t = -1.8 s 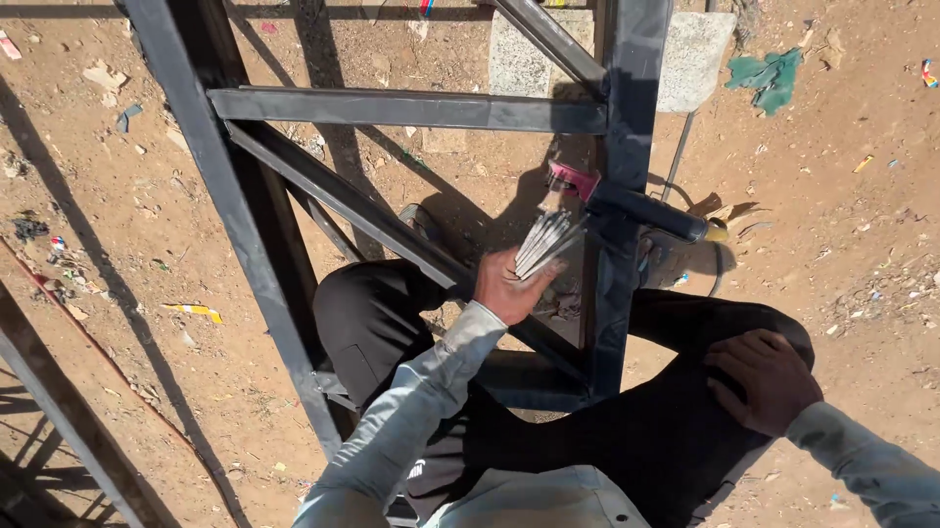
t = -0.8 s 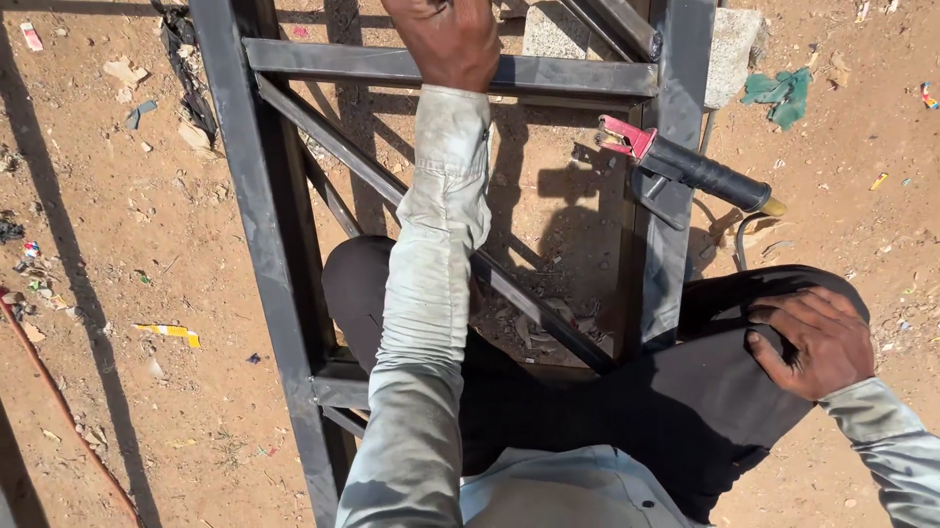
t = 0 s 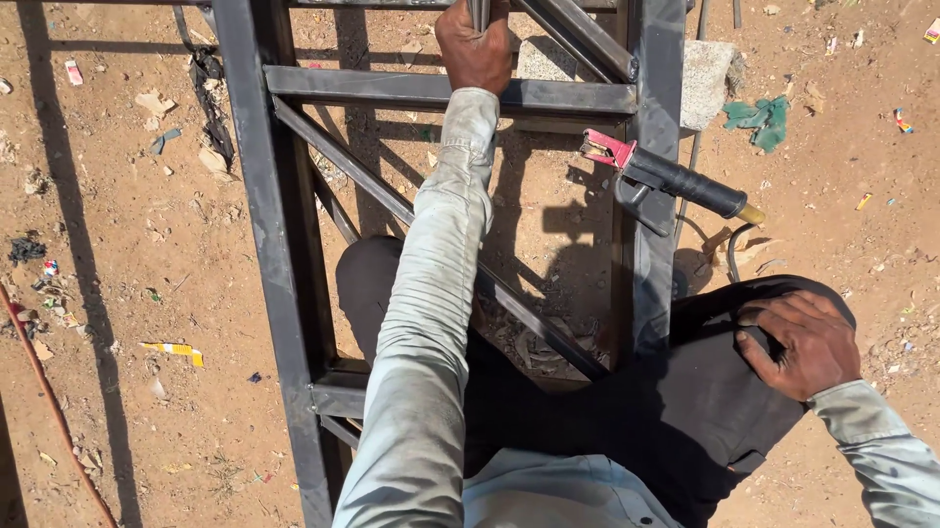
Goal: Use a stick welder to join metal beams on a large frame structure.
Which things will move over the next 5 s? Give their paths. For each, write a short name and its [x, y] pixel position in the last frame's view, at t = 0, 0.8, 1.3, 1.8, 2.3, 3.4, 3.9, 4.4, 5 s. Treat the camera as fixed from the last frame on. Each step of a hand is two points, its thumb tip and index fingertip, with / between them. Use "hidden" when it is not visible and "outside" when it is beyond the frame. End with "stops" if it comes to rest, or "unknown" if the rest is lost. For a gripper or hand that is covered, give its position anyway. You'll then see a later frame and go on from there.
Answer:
bundle of gray welding rods: [479, 15] [503, 210] [538, 219] [555, 248] [532, 294] [539, 238] [539, 231] [525, 228] [463, 189]
red and black electrode holder: [664, 175] [719, 185] [831, 239] [799, 208] [675, 236] [683, 228] [681, 230] [680, 237] [719, 227]
single gray welding rod: hidden hidden hidden [584, 221] [575, 295] [590, 239] [580, 239] [546, 253] [545, 235]
left hand: outside/[495, 32] [512, 187]/[516, 191] [560, 223]/[565, 205] [573, 244]/[574, 243] [557, 310]/[565, 305] [557, 266]/[567, 255] [551, 264]/[556, 260] [528, 267]/[525, 260] [461, 230]/[443, 235]
right hand: [741, 335]/[751, 315] [671, 252]/[714, 198] [869, 291]/[790, 244] [795, 263]/[785, 205] [691, 270]/[663, 236] [736, 229]/[665, 228] [723, 232]/[668, 230] [688, 251]/[672, 254] [727, 274]/[712, 237]

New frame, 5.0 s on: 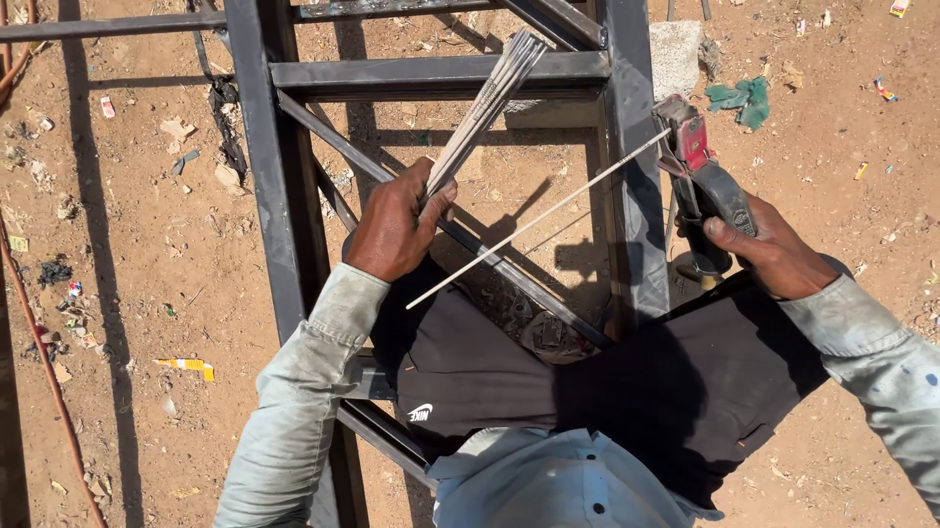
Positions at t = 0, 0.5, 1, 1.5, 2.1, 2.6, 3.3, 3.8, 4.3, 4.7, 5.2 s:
bundle of gray welding rods: [455, 153] [458, 144] [404, 148] [383, 134] [441, 189] [580, 261] [594, 257] [597, 254] [584, 261] [578, 257] [577, 273]
red and black electrode holder: [698, 188] [740, 190] [737, 250] [721, 260] [740, 265] [696, 238] [718, 215] [725, 222] [663, 245] [799, 192] [680, 262]
single gray welding rod: [539, 219] [561, 122] [588, 157] [578, 150] [673, 106] [643, 111] [664, 97] [668, 105] [624, 125] [736, 79] [631, 133]
left hand: [454, 188]/[440, 199] [443, 176]/[448, 125] [434, 139]/[400, 128] [443, 127]/[405, 118] [482, 179]/[478, 151] [610, 270]/[625, 264] [623, 269]/[638, 261] [626, 264]/[644, 261] [612, 262]/[620, 278] [600, 251]/[615, 261] [598, 260]/[603, 264]
right hand: [710, 226]/[698, 208] [781, 235]/[713, 205] [775, 330]/[690, 252] [754, 341]/[678, 268] [667, 303]/[744, 246] [638, 277]/[691, 214] [646, 254]/[697, 204] [647, 260]/[702, 215] [628, 279]/[688, 223] [794, 220]/[764, 215] [653, 283]/[691, 243]

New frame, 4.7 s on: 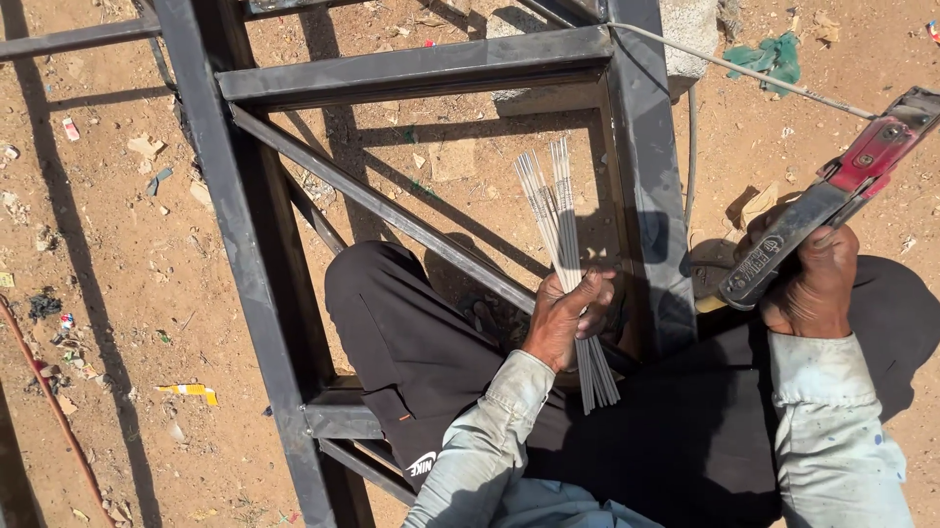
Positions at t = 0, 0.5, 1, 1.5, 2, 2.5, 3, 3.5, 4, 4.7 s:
bundle of gray welding rods: [568, 276] [570, 289] [594, 287] stops
red and black electrode holder: [820, 202] [682, 277] [704, 244] [749, 225] [755, 230] [742, 228] stops
single gray welding rod: [742, 69] [621, 133] [637, 112] [678, 94] [681, 102] [666, 101] [675, 104] stops
left hand: [592, 271]/[610, 277] [592, 275]/[598, 277] [628, 294]/[635, 292] [631, 300]/[648, 282] [630, 302]/[651, 290] [628, 294]/[642, 287] stops
right hand: [814, 240]/[777, 225] [653, 302]/[693, 255] [653, 285]/[686, 241] [689, 267]/[706, 247] [690, 279]/[705, 264] [673, 276]/[702, 261] [676, 277]/[701, 259] [674, 279]/[700, 261] [676, 278]/[701, 264] [678, 275]/[702, 252]

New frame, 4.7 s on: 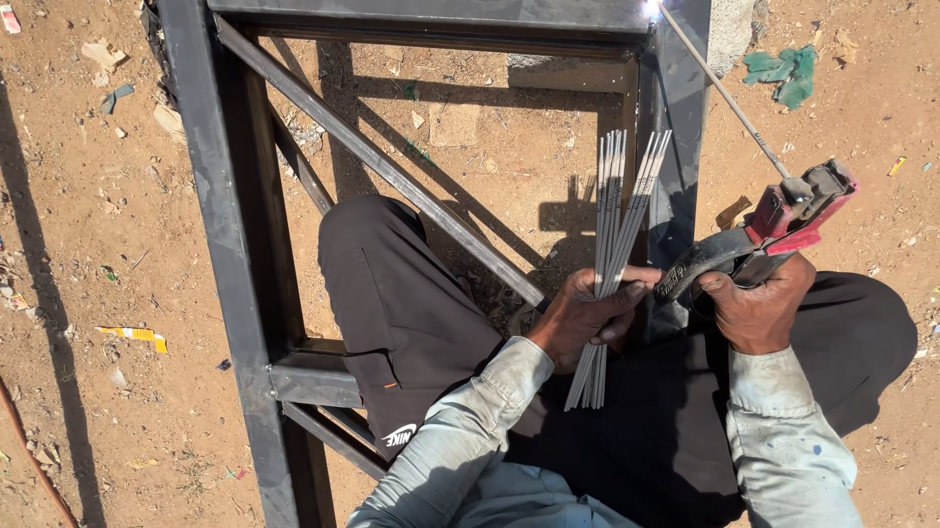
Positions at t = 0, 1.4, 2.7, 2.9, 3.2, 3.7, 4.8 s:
red and black electrode holder: [775, 235] [692, 251] [693, 248] [692, 245] [693, 246] [693, 244] [679, 247]
single gray welding rod: [724, 92] [656, 110] [656, 111] [657, 108] [657, 108] [659, 107] [646, 110]
left hand: [641, 288]/[661, 281] [629, 283]/[626, 290] stops
right hand: [700, 274]/[720, 252] [639, 288]/[684, 238] [645, 284]/[681, 225] [642, 285]/[680, 225] [645, 285]/[680, 224] [645, 284]/[679, 226] [636, 288]/[682, 234]

